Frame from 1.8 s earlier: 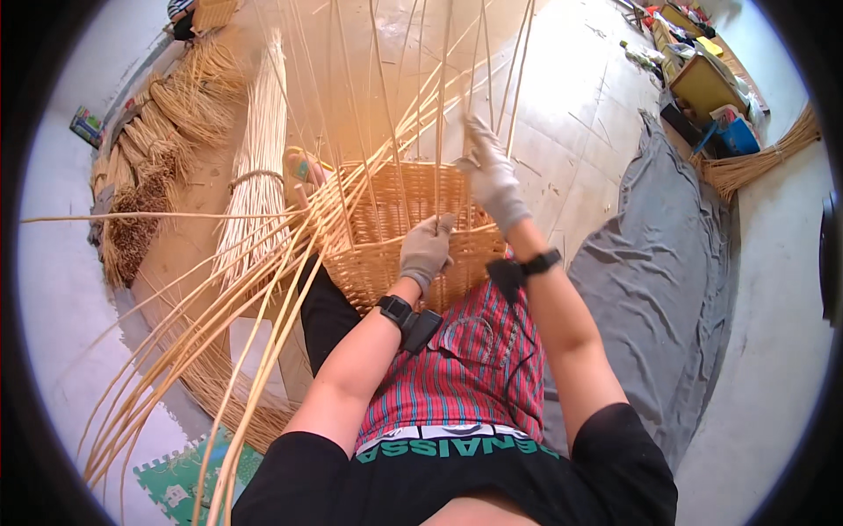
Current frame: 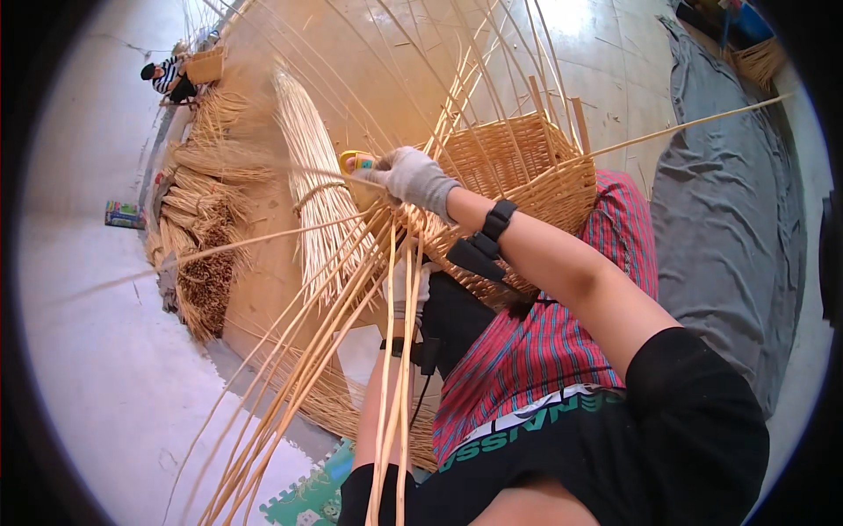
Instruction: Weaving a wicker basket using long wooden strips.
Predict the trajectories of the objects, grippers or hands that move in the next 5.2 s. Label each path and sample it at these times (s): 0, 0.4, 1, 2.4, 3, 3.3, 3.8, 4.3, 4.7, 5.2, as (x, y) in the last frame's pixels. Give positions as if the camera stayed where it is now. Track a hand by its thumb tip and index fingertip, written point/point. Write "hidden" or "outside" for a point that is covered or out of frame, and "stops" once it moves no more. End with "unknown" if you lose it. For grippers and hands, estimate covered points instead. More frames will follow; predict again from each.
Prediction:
woven wicker basket: (507, 204) (491, 211) (511, 202) (504, 203) (495, 202) (504, 199) (512, 195) (493, 207) (498, 204) (481, 199)
long wicker strip: (316, 171) (469, 228) (663, 127) (475, 22) (432, 51) (671, 85) (731, 129) (703, 86) (682, 60) (458, 237)
left hand: (435, 271)/(406, 240) (404, 252)/(411, 257) (459, 203)/(456, 213) (519, 179)/(513, 189) (510, 174)/(514, 193) (519, 177)/(513, 193) (497, 133)/(482, 138) (553, 158)/(550, 166) (601, 181)/(577, 128) (533, 161)/(538, 140)
right hand: (362, 176)/(378, 187) (521, 174)/(496, 198) (535, 172)/(542, 164) (513, 100)/(502, 70) (488, 100)/(466, 62) (598, 128)/(604, 110) (634, 130)/(636, 128) (594, 61)/(597, 37) (647, 116)/(645, 108) (545, 178)/(535, 156)

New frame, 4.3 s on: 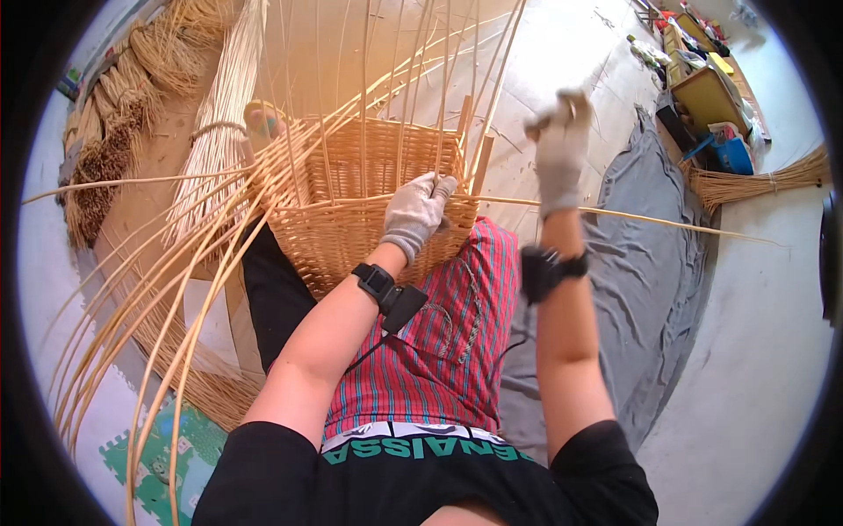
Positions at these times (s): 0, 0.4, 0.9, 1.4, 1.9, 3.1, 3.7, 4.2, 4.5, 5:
woven wicker basket: (371, 208) (374, 208) (356, 197) (370, 206) (382, 186) (380, 214) (380, 214) (380, 214) (379, 206) (388, 206)
long wicker strip: (648, 185) (640, 153) (309, 229) (508, 56) (496, 65) hidden hidden hidden hidden hidden
long wicker strip: hidden hidden hidden hidden hidden hidden (201, 423) (390, 80) (443, 191) (209, 32)
left hand: (449, 184)/(444, 191) (488, 226)/(486, 166) (421, 180)/(436, 161) (453, 142)/(450, 140) (473, 196)/(471, 149) (233, 235)/(233, 235) (275, 257)/(264, 216) (254, 263)/(251, 249) (317, 211)/(292, 205) (323, 186)/(299, 185)
right hand: (543, 111)/(561, 91) (571, 186)/(574, 177) (424, 202)/(423, 176) (452, 195)/(474, 187) (479, 167)/(496, 165) (383, 209)/(397, 188) (259, 378)/(266, 361) (404, 188)/(397, 190) (405, 196)/(405, 187) (315, 90)/(302, 56)

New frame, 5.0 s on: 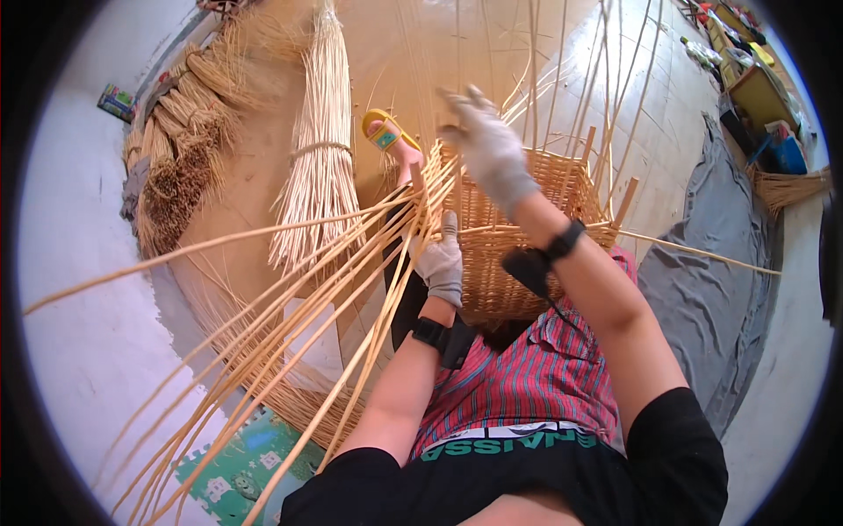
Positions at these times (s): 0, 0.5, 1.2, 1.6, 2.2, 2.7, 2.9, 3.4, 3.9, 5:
woven wicker basket: (516, 230) (510, 232) (506, 234) (509, 231) (502, 233) (497, 231) (516, 232) stops
long wicker strip: (458, 53) (651, 227) (575, 238) (705, 228) (727, 268) (710, 291) (728, 273) (728, 273) (728, 273) hidden
long wicker strip: hidden hidden hidden hidden hidden hidden hidden (351, 422) (500, 200) (653, 164)
left hand: (457, 214)/(424, 213) (456, 227)/(420, 206) (500, 223)/(491, 231) (504, 212)/(495, 225) (541, 212)/(524, 204) (561, 217)/(547, 226) (542, 249)/(528, 229) (375, 270)/(388, 252) (371, 291)/(368, 270) (479, 209)/(470, 233)
right hand: (455, 120)/(443, 85) (545, 222)/(540, 219) (555, 203)/(563, 194) (591, 217)/(591, 207) (624, 230)/(625, 224) (618, 248)/(627, 233) (577, 237)/(584, 199) (371, 379)/(334, 356) (538, 172)/(541, 168) (564, 216)/(549, 214)

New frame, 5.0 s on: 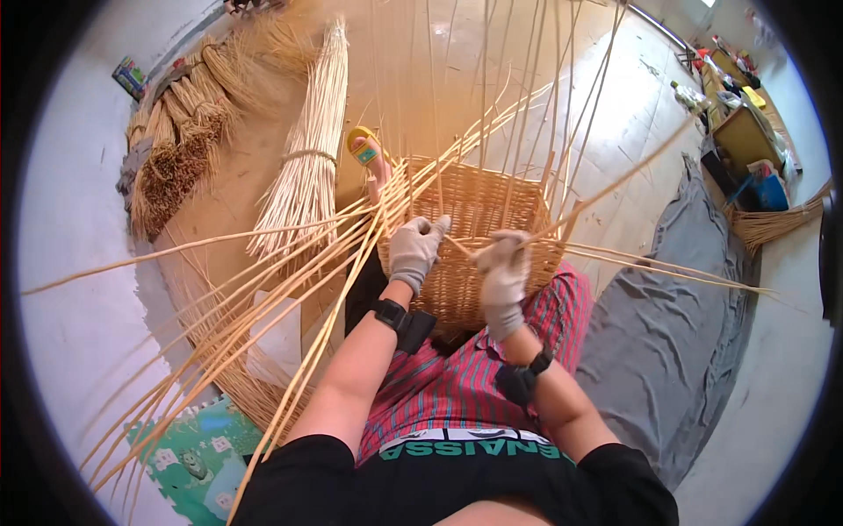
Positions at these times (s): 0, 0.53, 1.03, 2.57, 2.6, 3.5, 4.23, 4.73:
long wicker strip: (613, 187) (502, 85) (709, 213) (667, 202) stops
long wicker strip: hidden hidden hidden (339, 399) (338, 386) (597, 304) (438, 85) (634, 204)
left hand: (447, 219)/(437, 241) (492, 231)/(481, 244) (503, 210)/(479, 207) (347, 252)/(322, 209) (327, 242)/(306, 205) (420, 243)/(390, 230) (406, 233)/(398, 222) (453, 236)/(444, 220)
right hand: (521, 230)/(509, 228) (521, 164)/(528, 139) (576, 252)/(574, 246) (372, 387)/(382, 368) (380, 378)/(395, 361) (502, 244)/(503, 234) (435, 128)/(435, 117) (533, 229)/(533, 225)

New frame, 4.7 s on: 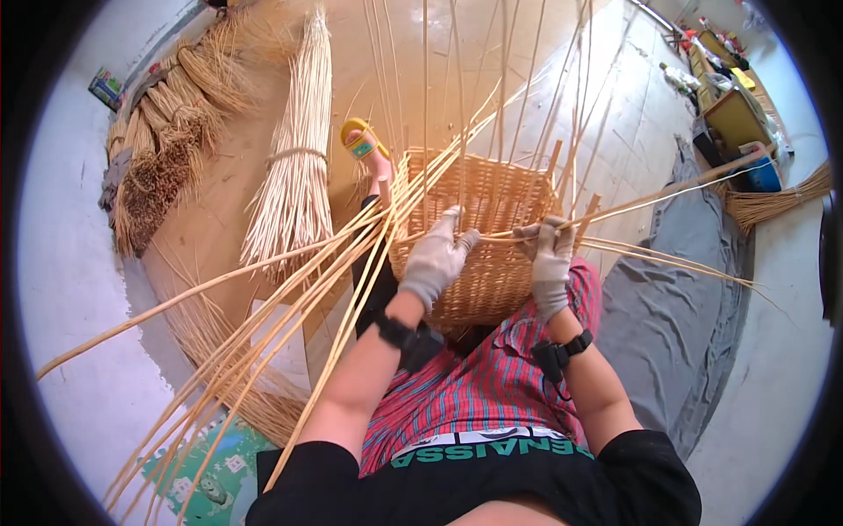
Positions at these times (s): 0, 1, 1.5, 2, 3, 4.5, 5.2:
woven wicker basket: (477, 239) (503, 242) (493, 240) (482, 235) (506, 233) (481, 244) (483, 239)
long wicker strip: (645, 199) (685, 246) (585, 230) (677, 268) hidden hidden hidden
long wicker strip: hidden hidden hidden hidden hidden (632, 249) (654, 249)
left hand: (464, 236)/(453, 219) (482, 199)/(467, 191) (529, 227)/(516, 242) (534, 218)/(521, 217) (405, 264)/(393, 226) (428, 209)/(425, 219) (449, 222)/(438, 226)
right hand: (545, 225)/(545, 220) (588, 244)/(597, 240) (605, 213)/(610, 200) (611, 246)/(607, 247) (422, 161)/(463, 167) (530, 224)/(526, 227) (556, 228)/(555, 216)

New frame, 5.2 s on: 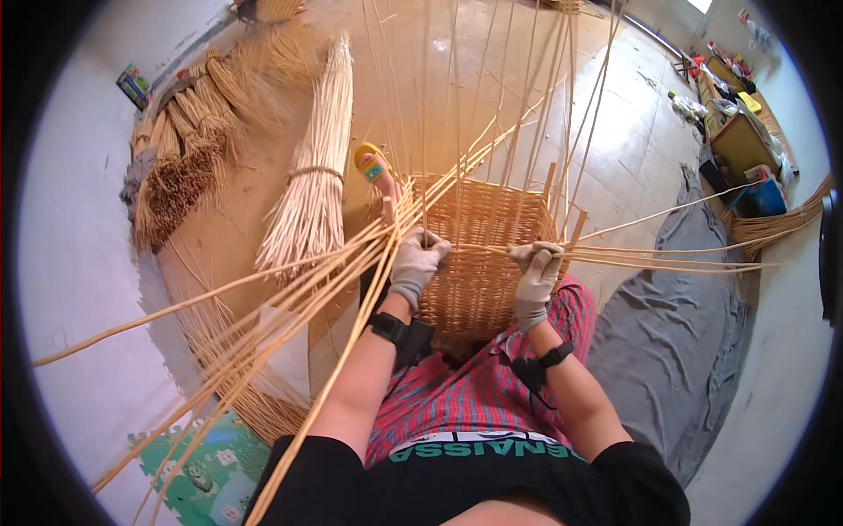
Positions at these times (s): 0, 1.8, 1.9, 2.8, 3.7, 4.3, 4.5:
long wicker strip: (639, 264) (582, 113) (577, 207) (419, 290) (583, 161) hidden hidden
left hand: (448, 242)/(438, 245) (549, 236)/(535, 231) (540, 235)/(527, 233) (538, 260)/(551, 229) (411, 277)/(410, 275) (348, 286)/(340, 271) (348, 301)/(355, 289)
right hand: (544, 246)/(544, 235) (569, 181)/(573, 162) (599, 153)/(603, 135) (515, 278)/(510, 254) (570, 228)/(584, 219) (349, 368)/(334, 344) (339, 379)/(333, 355)

